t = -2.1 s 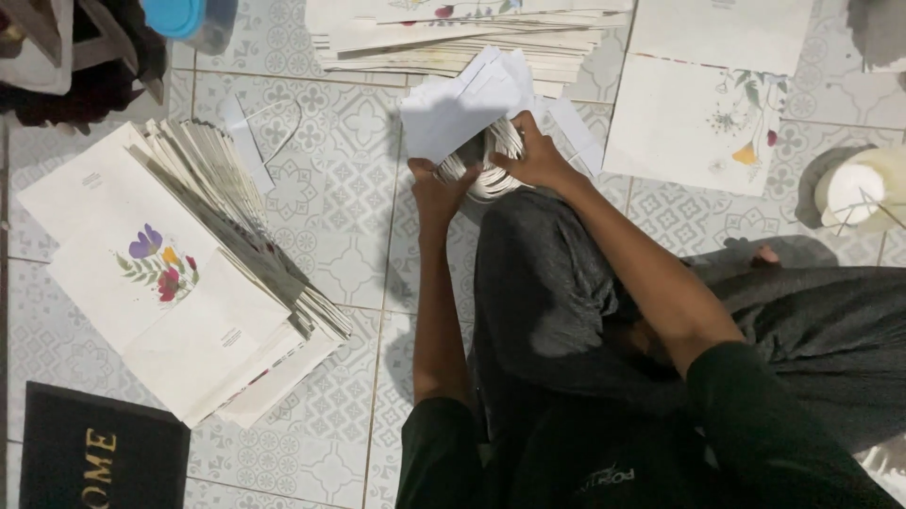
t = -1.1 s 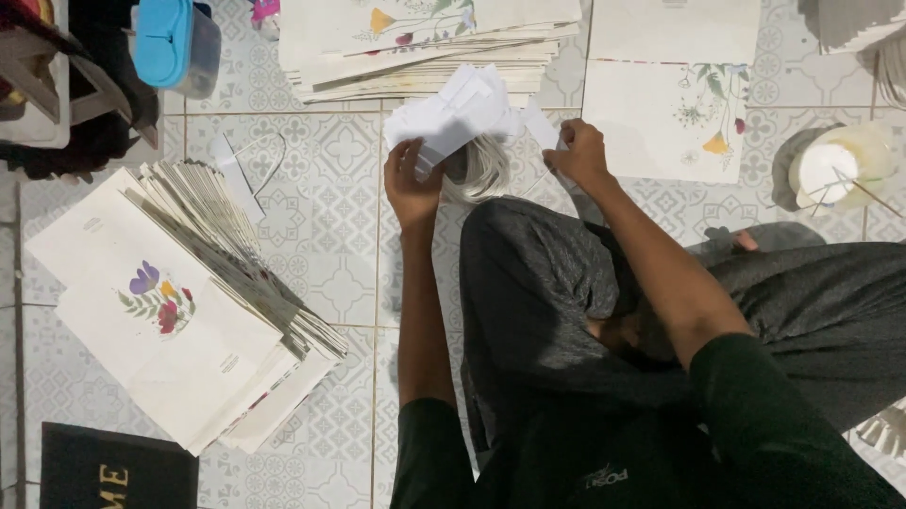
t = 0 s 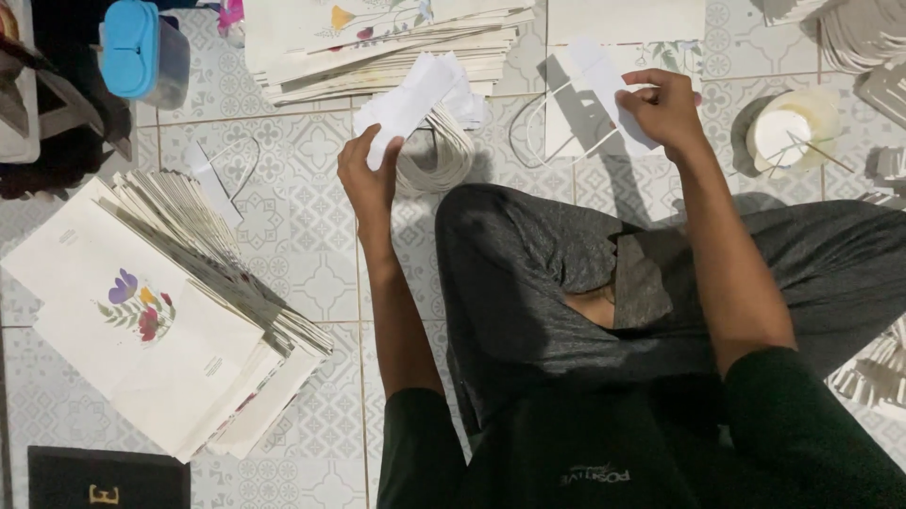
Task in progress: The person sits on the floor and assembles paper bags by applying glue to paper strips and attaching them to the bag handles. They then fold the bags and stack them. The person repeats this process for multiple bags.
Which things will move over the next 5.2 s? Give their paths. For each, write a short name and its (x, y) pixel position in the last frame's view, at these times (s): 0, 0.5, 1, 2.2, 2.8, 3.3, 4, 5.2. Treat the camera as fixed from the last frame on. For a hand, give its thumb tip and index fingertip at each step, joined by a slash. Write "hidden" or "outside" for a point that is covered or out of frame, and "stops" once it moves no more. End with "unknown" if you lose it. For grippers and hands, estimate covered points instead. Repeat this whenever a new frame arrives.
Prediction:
bundle of white bag handles: (425, 120) (433, 123) (428, 116) (445, 123) (424, 149) (428, 143) (427, 129) (444, 114)
white paper strip with cord handle: (612, 96) (626, 87) (631, 94) (314, 179) stops
white paper strip with cord handle: hidden hidden hidden hidden hidden hidden (459, 92) (639, 124)
white paper strip with cord handle: hidden hidden hidden hidden hidden hidden (457, 96) (637, 127)
left hand: (406, 142)/(379, 130) (388, 147)/(364, 124) (375, 136)/(365, 119) (413, 168)/(389, 161) (404, 160)/(382, 139) (418, 160)/(395, 137) (413, 123)/(383, 98) (557, 107)/(599, 109)
right hand: (623, 99)/(623, 82) (647, 100)/(645, 78) (650, 105)/(649, 82) (347, 179)/(319, 154) (435, 150)/(397, 127) (438, 143)/(408, 122) (493, 107)/(475, 73) (642, 146)/(666, 114)

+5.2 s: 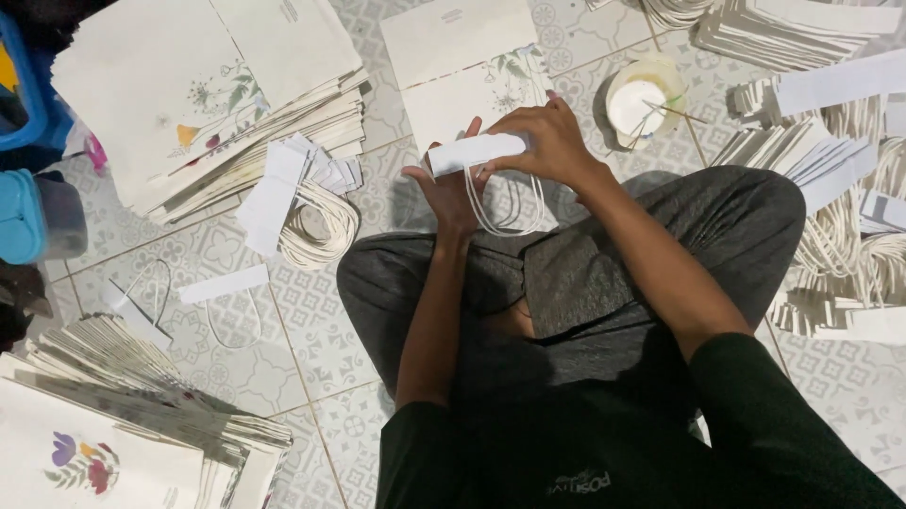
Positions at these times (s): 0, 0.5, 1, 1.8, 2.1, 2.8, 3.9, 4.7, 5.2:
white paper strip with cord handle: (477, 153) (486, 160) (492, 154) (446, 165) (424, 159) (416, 170) (409, 168) (458, 135) (546, 126)
white paper strip with cord handle: (477, 156) (486, 162) (492, 156) (446, 168) (424, 162) (416, 173) (405, 181) (435, 168) (435, 168)
flat floral paper bag: (467, 78) (467, 78) (467, 78) (467, 78) (473, 77) (496, 54) (534, 62) stops
left hand: (404, 165)/(442, 152) (428, 146)/(448, 142) (476, 168)/(488, 169) (416, 182)/(401, 174) (392, 178)/(368, 176) (407, 183)/(373, 184) (381, 183)/(381, 182) (432, 165)/(449, 167) (514, 161)/(530, 151)
right hand: (485, 172)/(491, 138) (503, 177)/(497, 146) (518, 173)/(516, 144) (476, 179)/(463, 148) (512, 170)/(500, 145) (544, 146)/(551, 141) (543, 151)/(559, 144) (597, 130)/(589, 117) (690, 128)/(685, 113)

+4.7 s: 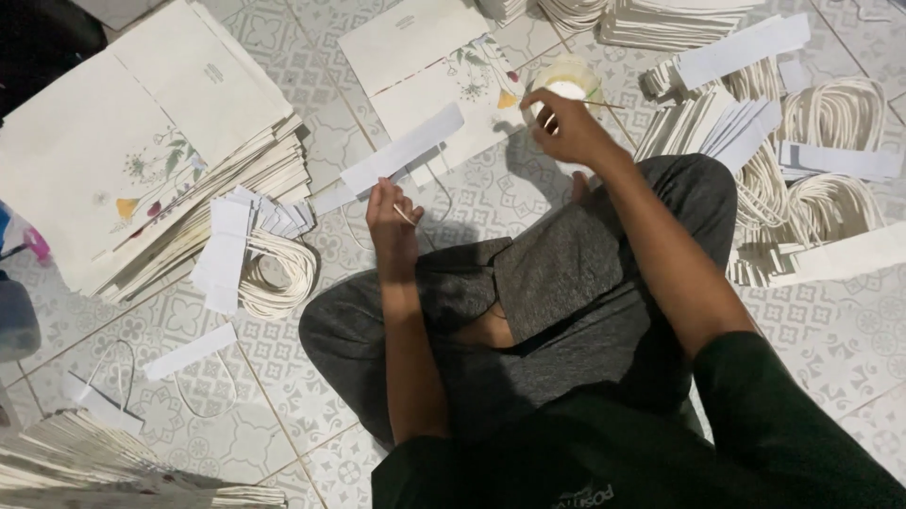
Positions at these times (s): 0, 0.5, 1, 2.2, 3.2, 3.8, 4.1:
white paper strip with cord handle: (402, 148) (486, 128) (484, 136) (476, 139) (485, 139) (497, 142) (495, 141)
thin glue applicator stick: (597, 103) (604, 103) (608, 108) (598, 105) (615, 111) (601, 114) (600, 116)
left hand: (381, 180)/(399, 181) (460, 166)/(475, 154) (463, 165)/(469, 159) (459, 169)/(465, 164) (465, 168)/(470, 162) (474, 169)/(482, 163) (470, 166)/(485, 164)
right hand: (536, 127)/(528, 116) (625, 116)/(618, 103) (627, 125)/(627, 120) (585, 146)/(600, 145) (638, 119)/(636, 124) (622, 126)/(622, 125) (622, 134)/(622, 137)

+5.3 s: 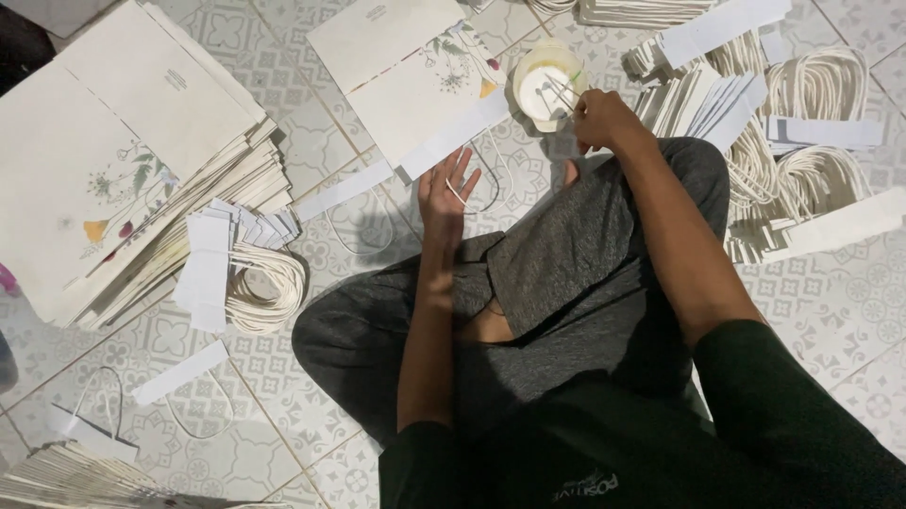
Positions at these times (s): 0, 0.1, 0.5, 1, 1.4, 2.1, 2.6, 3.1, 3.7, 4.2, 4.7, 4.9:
white paper strip with cord handle: (454, 136) (453, 133) (423, 130) (431, 130) (424, 128) (425, 131) (426, 134) (422, 139) (430, 140) stops
thin glue applicator stick: (561, 91) (561, 84) (459, 136) (441, 153) (457, 136) (450, 142) (470, 128) (481, 117) (423, 172) (423, 173) (441, 161) (433, 165)
left hand: (440, 167)/(449, 159) (439, 166)/(447, 160) (417, 160)/(422, 163) (421, 162)/(426, 161) (417, 160)/(424, 157) (418, 162)/(424, 160) (416, 163)/(422, 163) (412, 166)/(419, 165) (419, 167)/(422, 167) (419, 167)/(422, 165) (419, 169)/(425, 171) (417, 169)/(423, 173)
right hand: (585, 128)/(580, 126) (584, 114)/(578, 114) (489, 147)/(484, 147) (472, 164)/(469, 166) (490, 151)/(484, 154) (481, 155)/(477, 157) (495, 144)/(491, 147) (504, 136)/(498, 140) (457, 181)/(449, 184) (456, 178)/(449, 180) (465, 172)/(457, 172) (465, 174)/(456, 175)

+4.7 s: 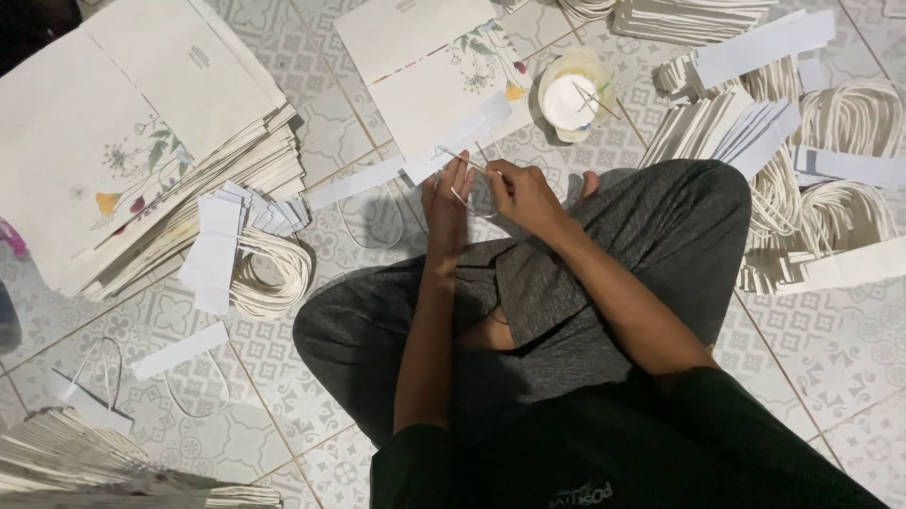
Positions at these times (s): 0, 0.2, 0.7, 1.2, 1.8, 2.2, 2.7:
thin glue applicator stick: (467, 161) (459, 164) (465, 160) (494, 138) (498, 132) (469, 160) (577, 120)
right hand: (491, 175)/(482, 174) (491, 177)/(481, 177) (496, 173)/(488, 171) (520, 156)/(514, 154) (522, 153)/(514, 154) (496, 172)/(489, 170) (575, 128)/(589, 120)

